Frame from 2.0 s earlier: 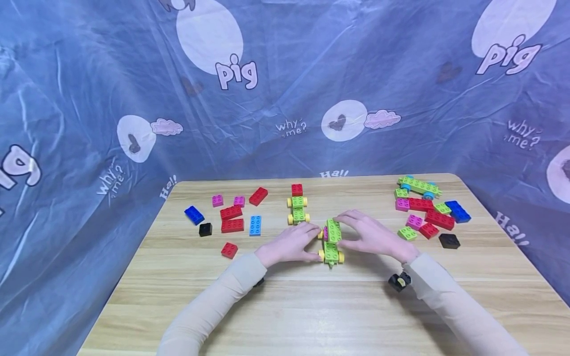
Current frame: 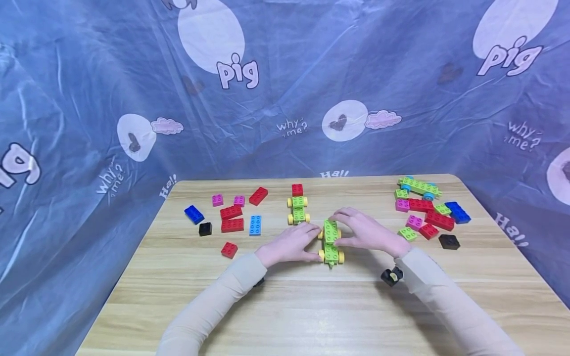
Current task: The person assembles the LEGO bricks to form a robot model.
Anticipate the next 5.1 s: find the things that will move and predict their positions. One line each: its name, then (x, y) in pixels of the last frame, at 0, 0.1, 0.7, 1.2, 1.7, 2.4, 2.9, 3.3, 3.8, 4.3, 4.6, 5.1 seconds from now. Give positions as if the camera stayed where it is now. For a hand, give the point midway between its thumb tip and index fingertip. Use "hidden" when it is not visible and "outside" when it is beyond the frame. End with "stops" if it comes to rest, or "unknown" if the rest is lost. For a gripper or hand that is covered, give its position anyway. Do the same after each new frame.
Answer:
left hand: (328, 246) (328, 246) (328, 247) (328, 246) (328, 246) (327, 246) (312, 240) (288, 239) (254, 247) (235, 253) stops
right hand: (337, 234) (337, 234) (337, 234) (338, 233) (345, 238) (346, 247) stops

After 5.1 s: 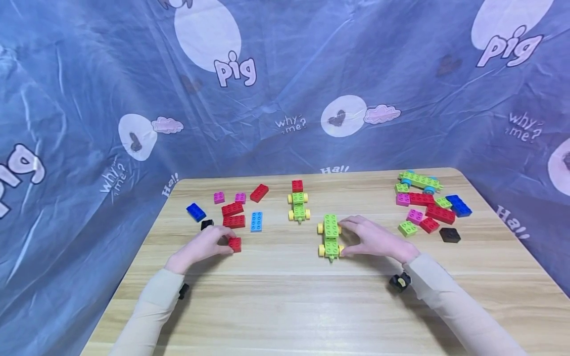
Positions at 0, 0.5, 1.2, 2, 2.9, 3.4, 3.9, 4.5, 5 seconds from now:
small square red brick: (235, 244) (245, 237) (273, 223) (298, 214) (320, 212) (327, 214) (329, 215) stops
left hand: (239, 248) (249, 239) (277, 226) (304, 217) (325, 215) (333, 216) stops

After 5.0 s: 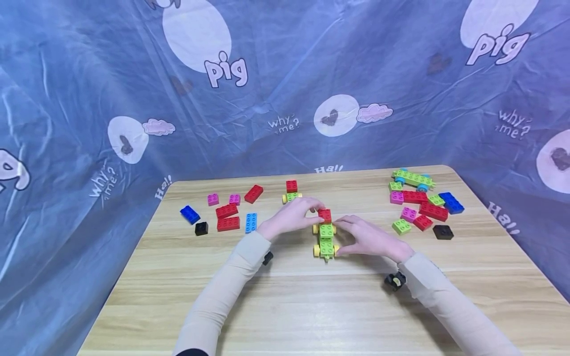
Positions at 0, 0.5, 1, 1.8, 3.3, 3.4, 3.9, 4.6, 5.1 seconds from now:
right hand: (341, 240) (339, 229) stops

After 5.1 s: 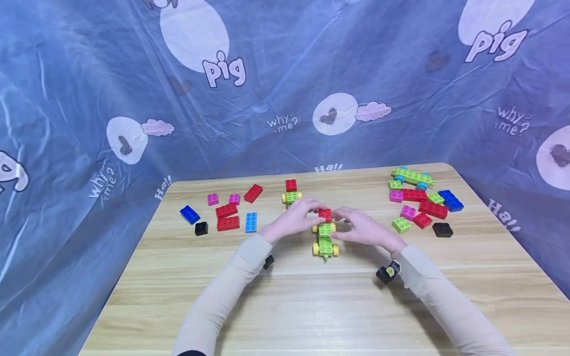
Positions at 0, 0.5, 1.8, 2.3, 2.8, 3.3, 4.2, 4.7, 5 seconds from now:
left hand: (332, 215) (331, 214) (328, 214) (328, 215) (326, 218) (323, 236) (324, 236) (326, 234) (329, 234)
right hand: (335, 226) (335, 226) (336, 226) (336, 227) (338, 228) (339, 234) (342, 234) (344, 233) (348, 231)

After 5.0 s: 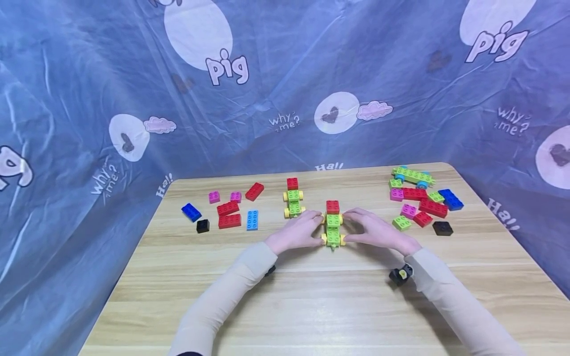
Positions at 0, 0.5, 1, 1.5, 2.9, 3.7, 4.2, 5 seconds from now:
green toy car base with yellow wheels: (333, 234) (337, 230) (341, 227) (344, 223) (345, 216) stops
long lime green brick: (333, 219) (336, 214) (341, 211) (343, 208) (343, 202) stops
small square red brick: (332, 207) (335, 202) (339, 199) (341, 196) (341, 190) stops
long red brick: (433, 208) (433, 208) (433, 208) (433, 208) (432, 207) (442, 212) (453, 217) (474, 225)
left hand: (330, 232) (334, 228) (337, 228) (337, 231) (338, 214) (277, 223) (267, 230) (267, 229)
right hand: (350, 229) (371, 214) (417, 200) (445, 207) (452, 211) (464, 219) (477, 225) (487, 228)

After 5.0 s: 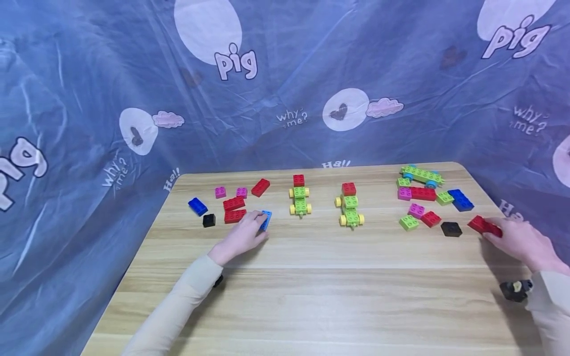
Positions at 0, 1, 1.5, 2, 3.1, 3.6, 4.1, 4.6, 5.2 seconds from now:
long red brick: (485, 227) (491, 243) (484, 249) (465, 253) (389, 246) (365, 240) (360, 241) (352, 241) (344, 238)
light blue flat brick: (265, 221) (273, 227) (278, 230) (280, 231) (296, 234) (305, 236) (307, 238) (315, 239) (317, 238)
left hand: (273, 226) (274, 233) (278, 233) (276, 234) (294, 238) (302, 241) (304, 240) (312, 242) (314, 242)
right hand: (498, 231) (511, 247) (502, 254) (483, 258) (401, 251) (377, 245) (368, 243) (359, 244) (351, 240)

